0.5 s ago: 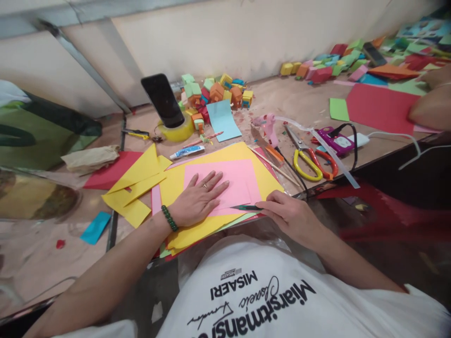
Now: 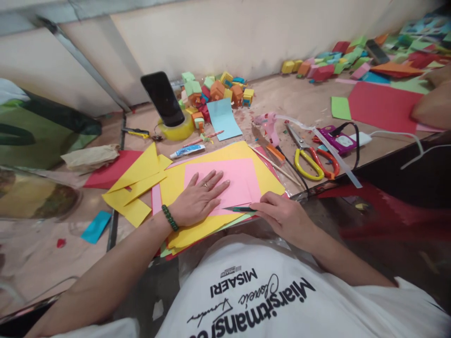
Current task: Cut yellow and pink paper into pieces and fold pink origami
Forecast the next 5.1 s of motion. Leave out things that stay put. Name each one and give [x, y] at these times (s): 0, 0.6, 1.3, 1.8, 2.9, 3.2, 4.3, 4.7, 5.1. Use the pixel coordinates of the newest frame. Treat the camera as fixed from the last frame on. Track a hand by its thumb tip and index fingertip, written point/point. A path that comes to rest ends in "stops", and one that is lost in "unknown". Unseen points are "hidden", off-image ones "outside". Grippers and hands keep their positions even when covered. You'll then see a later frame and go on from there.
green-handled craft knife: [242, 209] [233, 212] [224, 217] [219, 216] [208, 219] [204, 234] [277, 150] [273, 151] [283, 176]
pink paper triangle: hidden hidden hidden hidden hidden hidden [179, 190] [196, 188] [157, 167]
left hand: [220, 198]/[230, 182] [210, 198]/[220, 181] unknown
right hand: [259, 208]/[249, 207] [253, 210]/[243, 209] [249, 213]/[240, 212] [246, 212]/[238, 211] [237, 215]/[228, 216] [242, 225]/[232, 223] [270, 184]/[263, 181] [270, 183]/[263, 180] [267, 179]/[263, 180]

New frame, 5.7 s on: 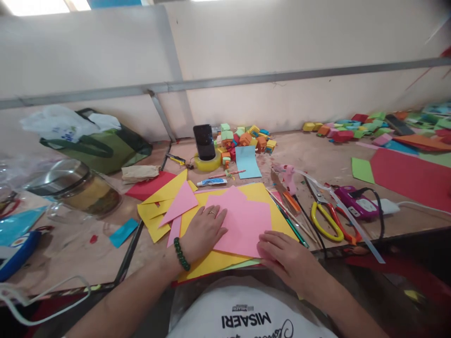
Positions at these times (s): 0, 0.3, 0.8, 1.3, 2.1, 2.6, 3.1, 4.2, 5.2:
large pink paper sheet: [241, 225] [242, 228] [252, 240] [230, 209] [236, 238] [235, 227] [232, 227] [230, 239] [246, 215]
left hand: [226, 225]/[227, 215] [221, 222]/[220, 213] [229, 241]/[228, 255] [200, 203]/[193, 222] [219, 254]/[225, 259] [221, 235]/[211, 243] [218, 236]/[212, 244] [224, 218]/[220, 195] [236, 203]/[234, 207]
right hand: [266, 255]/[257, 249] [280, 253]/[269, 255] [281, 236]/[275, 222] [267, 192]/[263, 183] [272, 243]/[262, 248] [259, 226]/[263, 221] [251, 224]/[257, 220] [246, 222]/[257, 227] [245, 206]/[256, 195]

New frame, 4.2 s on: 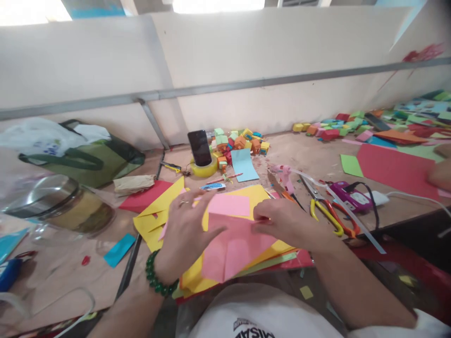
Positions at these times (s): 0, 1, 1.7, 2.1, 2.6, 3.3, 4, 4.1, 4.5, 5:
large pink paper sheet: [236, 246] [250, 219] [249, 219] [248, 219] [247, 218] [245, 221] [249, 217] [250, 217] [240, 219] [240, 229]
left hand: [228, 224]/[222, 201] [239, 208]/[236, 212] [237, 207]/[236, 217] [236, 205]/[232, 217] [235, 204]/[230, 217] [237, 205]/[228, 221] [237, 209]/[231, 221] [234, 208]/[229, 220] [234, 204]/[224, 216] [227, 210]/[211, 227]
right hand: [250, 226]/[261, 230] [248, 210]/[256, 197] [246, 209]/[256, 196] [243, 207]/[253, 196] [242, 206]/[252, 196] [252, 197]/[260, 184] [282, 181]/[292, 163] [285, 179]/[295, 163] [286, 187]/[300, 168] [296, 191]/[306, 165]

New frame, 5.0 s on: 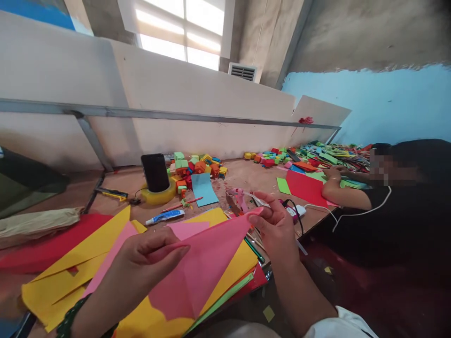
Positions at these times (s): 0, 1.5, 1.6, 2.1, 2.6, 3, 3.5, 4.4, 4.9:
large pink paper sheet: [199, 265] [196, 273] [196, 272] [195, 271] [190, 280] [185, 265] [184, 266] [188, 257] [187, 271]
left hand: [186, 246]/[167, 270] [189, 248]/[178, 266] [189, 249]/[178, 265] [188, 249]/[174, 268] [189, 247]/[176, 261] [190, 239]/[177, 247] [190, 240]/[180, 251] [229, 321]/[210, 269] outside/[195, 292]
right hand: [247, 217]/[252, 194] [215, 244]/[222, 222] [215, 246]/[222, 222] [232, 221]/[239, 204] [233, 222]/[238, 207] [225, 229]/[228, 216] unknown

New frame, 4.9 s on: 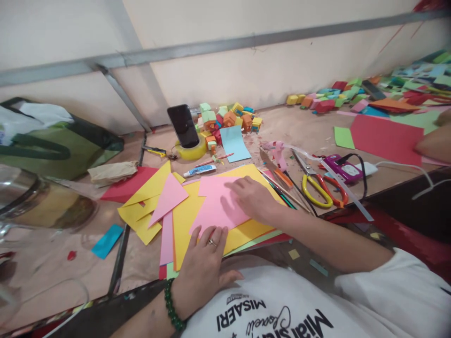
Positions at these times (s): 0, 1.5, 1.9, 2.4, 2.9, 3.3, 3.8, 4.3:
large pink paper sheet: [220, 215] [228, 213] [221, 214] [228, 235] [246, 214] [242, 220] [239, 235] [232, 218]
left hand: [244, 276]/[228, 231] [216, 264]/[212, 240] [211, 253]/[213, 241] [222, 222]/[217, 205] [228, 209]/[223, 221] [227, 217]/[216, 230] [223, 201]/[207, 216] [217, 187]/[205, 204]
right hand: [233, 202]/[227, 198] [285, 211]/[276, 212] [246, 210]/[252, 194] [247, 222]/[256, 218] [277, 181]/[272, 159] [279, 177]/[275, 157] [289, 160]/[290, 143] [252, 187]/[251, 163]

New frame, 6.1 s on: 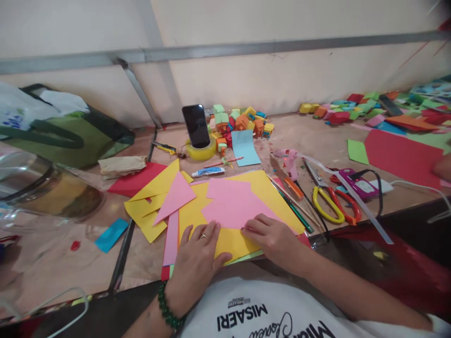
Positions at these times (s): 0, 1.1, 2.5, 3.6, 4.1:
large pink paper sheet: [236, 210] [236, 221] stops
left hand: [224, 247]/[221, 226] [211, 229]/[206, 217] [208, 230]/[201, 244] [210, 229]/[196, 243] [210, 229]/[196, 243]
right hand: [251, 238]/[241, 235] [252, 219]/[251, 198] [253, 222]/[258, 225] [254, 221]/[250, 205] [256, 224]/[255, 207]

